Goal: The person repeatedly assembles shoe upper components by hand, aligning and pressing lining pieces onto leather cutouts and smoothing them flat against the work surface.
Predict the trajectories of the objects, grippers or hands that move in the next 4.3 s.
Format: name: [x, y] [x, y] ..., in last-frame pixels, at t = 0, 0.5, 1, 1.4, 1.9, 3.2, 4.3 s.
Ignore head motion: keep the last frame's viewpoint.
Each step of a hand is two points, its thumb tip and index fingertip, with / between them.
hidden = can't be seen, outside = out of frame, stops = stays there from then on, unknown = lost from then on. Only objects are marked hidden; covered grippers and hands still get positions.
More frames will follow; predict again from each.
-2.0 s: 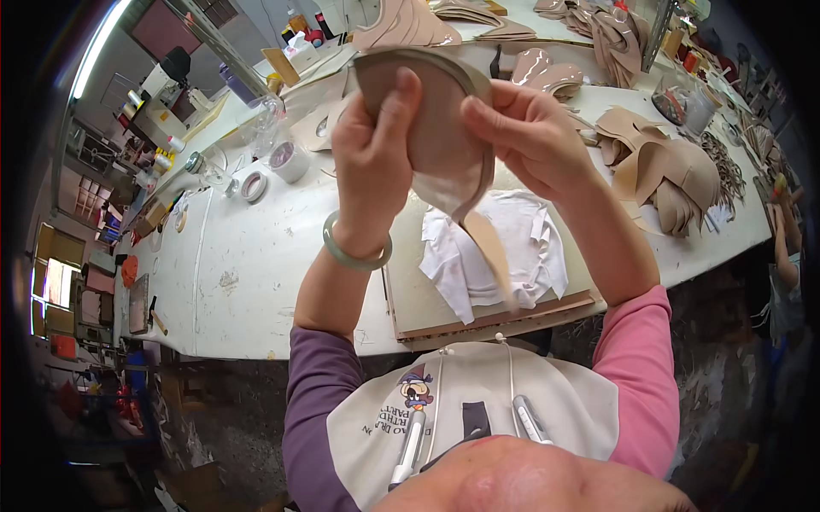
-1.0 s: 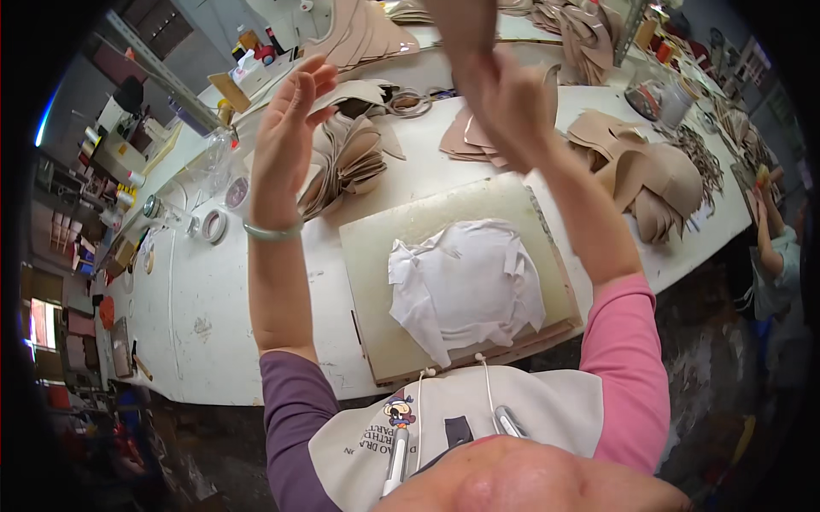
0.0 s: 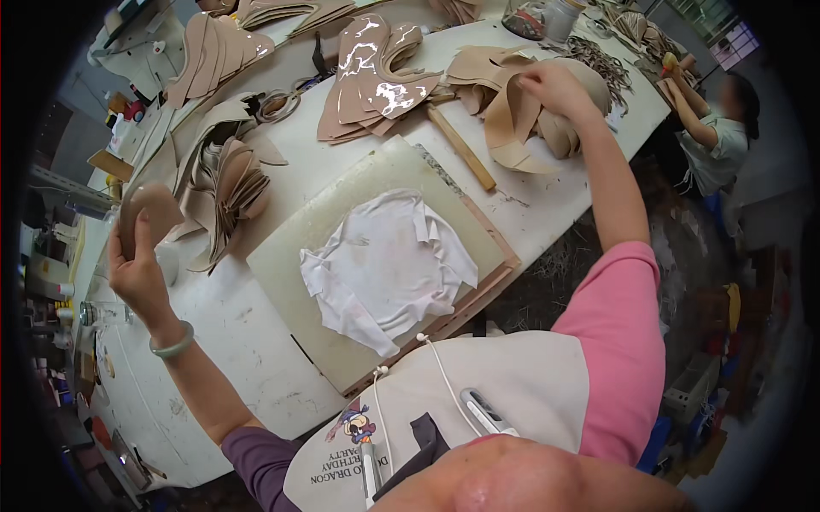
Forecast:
glossy beige leather shoe upper: [154, 205] [377, 284] [404, 350] stops
matte tan lining piece: [525, 115] [527, 124] [416, 237] [399, 283] [394, 256] [397, 257] [386, 283]
left hand: [144, 218]/[133, 207] [446, 381]/[449, 350] [416, 221]/[442, 210] [381, 299]/[405, 283] [359, 254]/[336, 234] [355, 252]/[367, 229] [366, 263]/[376, 233]
right hand: [519, 85]/[523, 81] [497, 95]/[501, 94] [458, 196]/[456, 137] [449, 251]/[435, 247] [390, 216]/[408, 216] [402, 221]/[421, 198] [427, 231]/[422, 236]

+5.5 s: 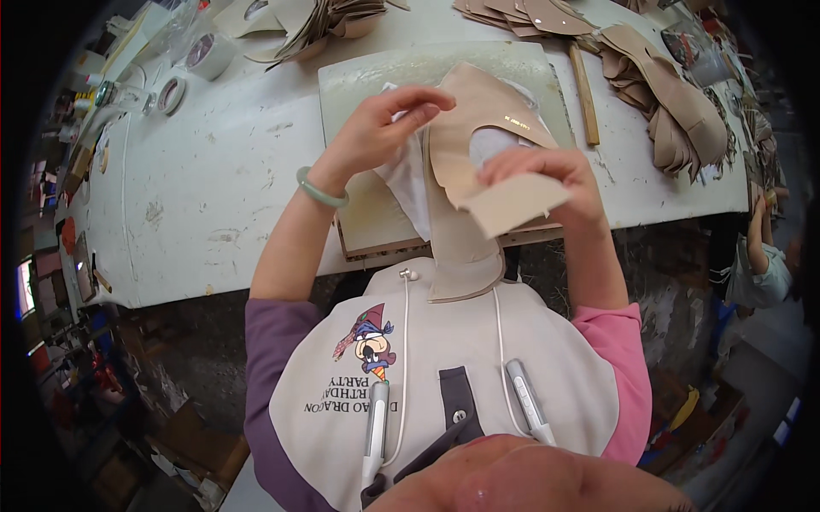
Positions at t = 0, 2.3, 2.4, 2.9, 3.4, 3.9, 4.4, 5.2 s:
glossy beige leather shoe upper: [459, 250] [459, 250] [459, 250] [459, 250] [459, 250] [459, 250] [506, 176] [318, 93]
matte tan lining piece: [464, 160] [448, 169] [448, 169] [432, 201] [449, 189] [444, 198] [442, 140] [518, 73]
left hand: [431, 113]/[447, 102] [427, 170]/[440, 101] [426, 170]/[442, 104] [420, 199]/[443, 123] [414, 207]/[443, 143] [410, 235]/[441, 202] [428, 216]/[450, 202] [246, 155]/[328, 87]
right hand: [521, 192]/[504, 181] [465, 161]/[442, 157] [462, 164]/[437, 159] [438, 225]/[419, 183] [465, 242]/[455, 221] [515, 250]/[483, 262] [509, 223]/[500, 201] [385, 217]/[365, 169]

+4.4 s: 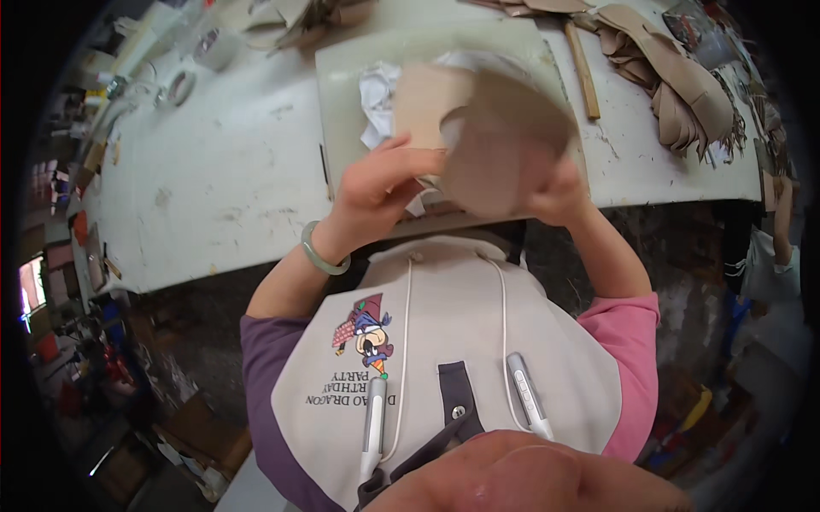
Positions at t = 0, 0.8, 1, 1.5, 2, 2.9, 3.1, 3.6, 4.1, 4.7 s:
glossy beige leather shoe upper: [493, 141] [291, 52] [285, 63] [341, 86] [450, 121] [456, 57] [459, 53] [491, 85] [479, 34] [498, 31]
matte tan lining piece: [429, 109] [478, 25] [542, 101] [337, 78] [453, 126] [486, 148] [484, 156] [520, 218] [514, 134] [510, 134]
left hand: [419, 185]/[439, 168] [238, 117]/[310, 56] [240, 102]/[297, 56] [334, 93]/[321, 58] [389, 50]/[399, 41] [423, 56]/[445, 44] [462, 71]/[458, 51] [461, 31]/outside [508, 227]/[523, 204] [486, 209]/[518, 201]
right hand: [501, 190]/[489, 166] [349, 153]/[336, 117] [340, 145]/[326, 113] [391, 134]/[369, 106] [468, 83]/[473, 47] [476, 112]/[468, 95] [477, 127]/[477, 100] [548, 230]/[548, 204] [499, 66]/[485, 57] [492, 68]/[487, 62]

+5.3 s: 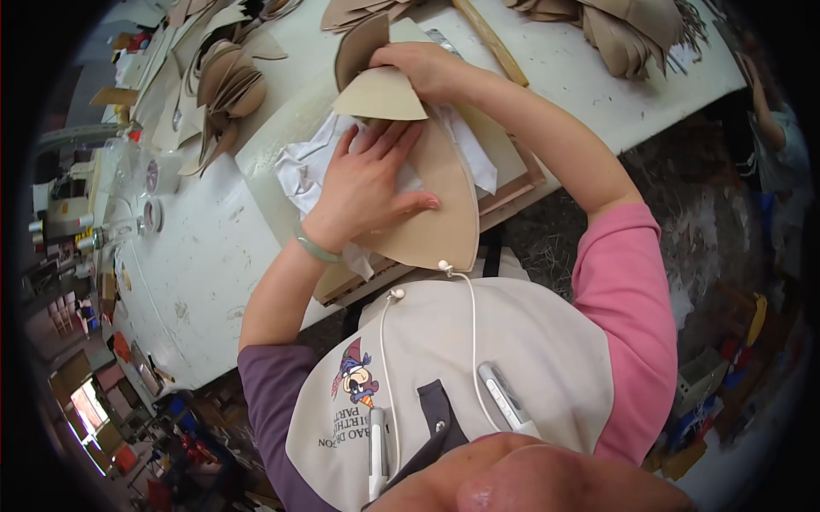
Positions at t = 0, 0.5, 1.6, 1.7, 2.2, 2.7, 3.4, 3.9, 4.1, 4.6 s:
glossy beige leather shoe upper: [361, 51] [380, 94] [175, 202] [218, 197] [198, 230] [147, 258] [145, 215] [158, 172] [201, 23] outside
matte tan lining piece: [433, 160] [412, 133] [342, 54] [337, 69] [319, 141] [116, 223] [118, 158] [117, 127] [407, 4] hidden
beige leather shoe upper with cream backing: hidden hidden hidden hidden [89, 227] [89, 227] [89, 227] [149, 138] [164, 123] [189, 100]
left hand: [428, 197]/[422, 137] [358, 90]/[339, 77] [202, 220]/[186, 145] [206, 220]/[208, 157] [221, 283]/[213, 229] [178, 293]/[156, 233] [137, 233]/[153, 180] [79, 198]/[90, 162] [58, 156]/[93, 81] [203, 124]/[209, 138]
right hand: [388, 87]/[373, 70] [379, 74]/[387, 37] [280, 198]/[202, 183] [272, 236]/[201, 161] [262, 275]/[254, 252] [227, 295]/[200, 268] [205, 217]/[203, 197] [281, 210]/[276, 190] [287, 71]/[287, 46] outside

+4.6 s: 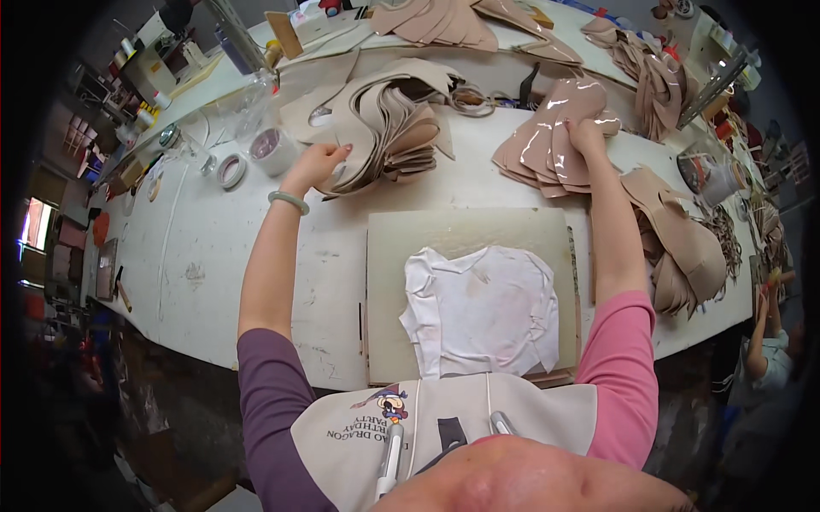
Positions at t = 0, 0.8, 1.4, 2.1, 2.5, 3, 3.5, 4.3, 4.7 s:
glossy beige leather shoe upper: [573, 122] [584, 166] stops
beige leather shoe upper with cream backing: [348, 113] [388, 97] [445, 307] [488, 343] [484, 377] stops
matte tan lining piece: [679, 230] [690, 236] [686, 227] [715, 275] [598, 416] [500, 292] [499, 288] [504, 291] [501, 298]
left hand: [348, 148]/[339, 161] [385, 135]/[374, 98] [424, 380]/[421, 326] [476, 432]/[487, 406] [566, 428]/[583, 357] [495, 287]/[490, 303] [491, 289]/[480, 301] [499, 292]/[519, 280] [503, 296]/[524, 279]
right hand: [564, 118]/[574, 126] [656, 208]/[660, 195] [641, 175]/[634, 158] [762, 241]/[768, 230] [673, 332]/[683, 307] [528, 254]/[535, 253] [523, 255]/[533, 257] [547, 299]/[565, 279] [487, 374]/[503, 335]

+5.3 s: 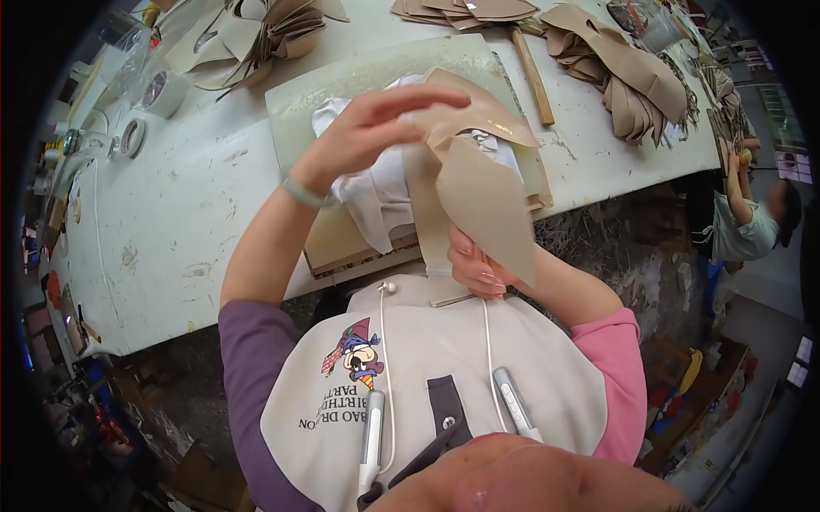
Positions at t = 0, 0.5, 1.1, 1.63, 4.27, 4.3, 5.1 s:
matte tan lining piece: [464, 166] [448, 211] [442, 208] [444, 205] [436, 169] stops
left hand: [425, 136]/[461, 99] [451, 280]/[477, 266] [429, 141]/[412, 134] [432, 154]/[426, 137] [453, 125]/[432, 128] [453, 125]/[431, 126] [451, 125]/[477, 117]
right hand: [472, 213]/[471, 253] [480, 212]/[476, 152] [455, 234]/[443, 208] [456, 122]/[427, 114] [491, 113]/[505, 124] [490, 113]/[505, 123] [471, 245]/[466, 196]

